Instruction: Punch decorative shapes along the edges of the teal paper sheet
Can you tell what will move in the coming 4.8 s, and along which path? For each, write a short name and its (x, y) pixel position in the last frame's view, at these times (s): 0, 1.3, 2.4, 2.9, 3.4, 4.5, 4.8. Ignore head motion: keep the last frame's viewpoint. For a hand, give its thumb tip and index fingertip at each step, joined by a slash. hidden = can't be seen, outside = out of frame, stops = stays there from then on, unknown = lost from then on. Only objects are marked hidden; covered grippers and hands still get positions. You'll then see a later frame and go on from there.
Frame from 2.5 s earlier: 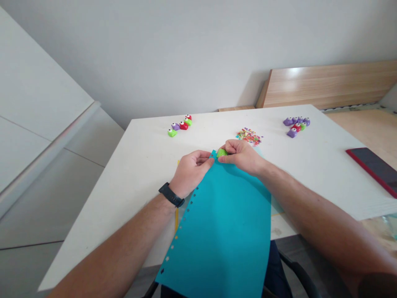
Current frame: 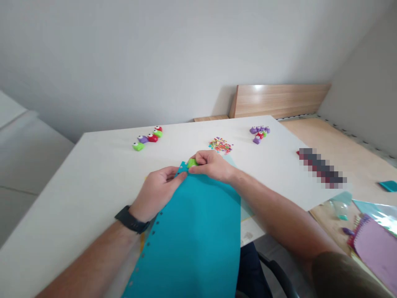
teal paper sheet: (192, 233) (189, 240) (189, 241) (190, 241) (189, 241) stops
left hand: (189, 174)/(188, 172) (186, 172)/(187, 173) (185, 172)/(186, 174) (185, 171)/(186, 174) (186, 171)/(186, 174) (193, 181)/(189, 179) (194, 180)/(189, 180)

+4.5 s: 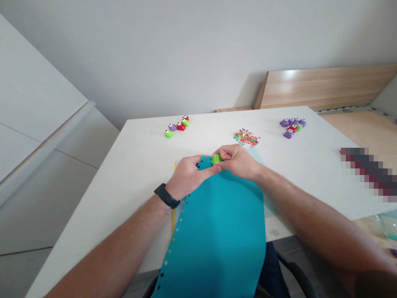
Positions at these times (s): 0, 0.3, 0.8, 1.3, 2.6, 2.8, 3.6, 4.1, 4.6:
left hand: (221, 169)/(215, 167) (221, 168)/(215, 168) (214, 161)/(209, 171) (209, 157)/(205, 169) (210, 156)/(206, 168) (210, 156)/(206, 168) (209, 156)/(205, 168) (222, 169)/(217, 165) (222, 169)/(220, 165)

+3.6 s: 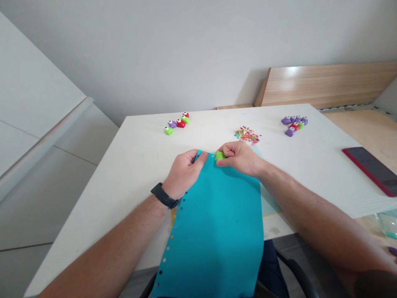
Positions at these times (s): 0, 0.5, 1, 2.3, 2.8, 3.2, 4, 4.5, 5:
green frog-shaped paper punch: (220, 156) (218, 156) (217, 158) (217, 156) (221, 154) (222, 149) (242, 132) stops
left hand: (209, 154)/(205, 166) (222, 167)/(217, 163) (222, 167)/(220, 163) (219, 169)/(217, 160) (213, 165)/(212, 158) (212, 162)/(212, 159) (210, 162)/(209, 161) stops
right hand: (216, 165)/(235, 156) (219, 165)/(234, 156) (220, 166)/(233, 157) (218, 166)/(234, 157) (221, 163)/(237, 155) (223, 155)/(237, 151) (243, 138)/(251, 136) (241, 133)/(251, 133) (245, 126)/(251, 128)

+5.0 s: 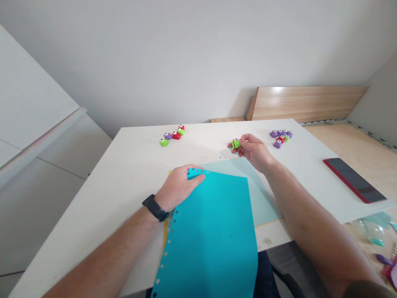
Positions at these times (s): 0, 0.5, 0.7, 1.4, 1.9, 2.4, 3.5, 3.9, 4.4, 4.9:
teal paper sheet: (210, 232) (210, 232) (210, 232) (210, 233) (209, 232) (210, 232) (208, 229) (209, 230) (207, 220) (207, 215)
green frog-shaped paper punch: (236, 144) (238, 144) (238, 143) (231, 148) (237, 146) (251, 140) (271, 145) stops
left hand: (206, 174)/(205, 173) (206, 175)/(204, 173) (206, 175)/(204, 173) (205, 175)/(205, 173) (206, 175)/(205, 174) (205, 175)/(204, 173) (203, 173)/(202, 171) (203, 172)/(202, 171) (199, 172)/(202, 169) (198, 172)/(201, 170)
right hand: (238, 140)/(244, 142) (241, 137)/(238, 142) (242, 134)/(236, 142) (230, 149)/(230, 146) (242, 134)/(235, 146) (250, 134)/(254, 142) (243, 145)/(245, 144) (236, 148)/(238, 145) (192, 148)/(192, 138) (176, 139)/(177, 136)

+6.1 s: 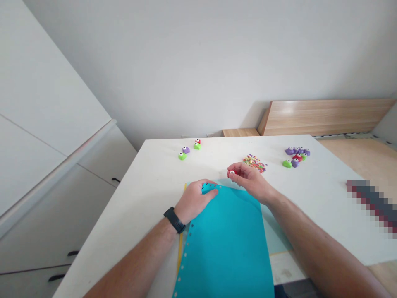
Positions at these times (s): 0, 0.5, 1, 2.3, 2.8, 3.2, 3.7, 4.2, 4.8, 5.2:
red frog-shaped paper punch: (231, 174) (231, 175) (231, 175) (230, 175) (230, 175) (230, 178) (229, 181) (229, 182) (229, 184) (229, 187)
right hand: (231, 175)/(229, 172) (229, 179)/(228, 171) (229, 180)/(227, 172) (228, 181)/(226, 171) (228, 180)/(227, 170) (229, 182)/(226, 172) (229, 186)/(224, 177) (230, 187)/(223, 177) (229, 189)/(222, 179) (229, 193)/(221, 183)

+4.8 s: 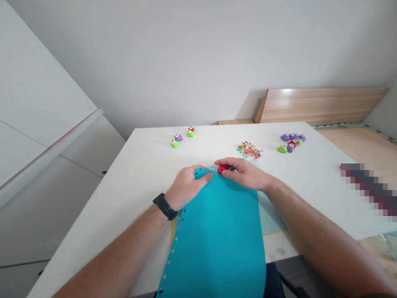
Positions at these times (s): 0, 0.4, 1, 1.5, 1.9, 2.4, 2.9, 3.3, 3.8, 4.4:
right hand: (223, 174)/(216, 164) (222, 178)/(214, 168) (221, 180)/(214, 170) (221, 179)/(215, 170) (221, 179)/(218, 174) stops

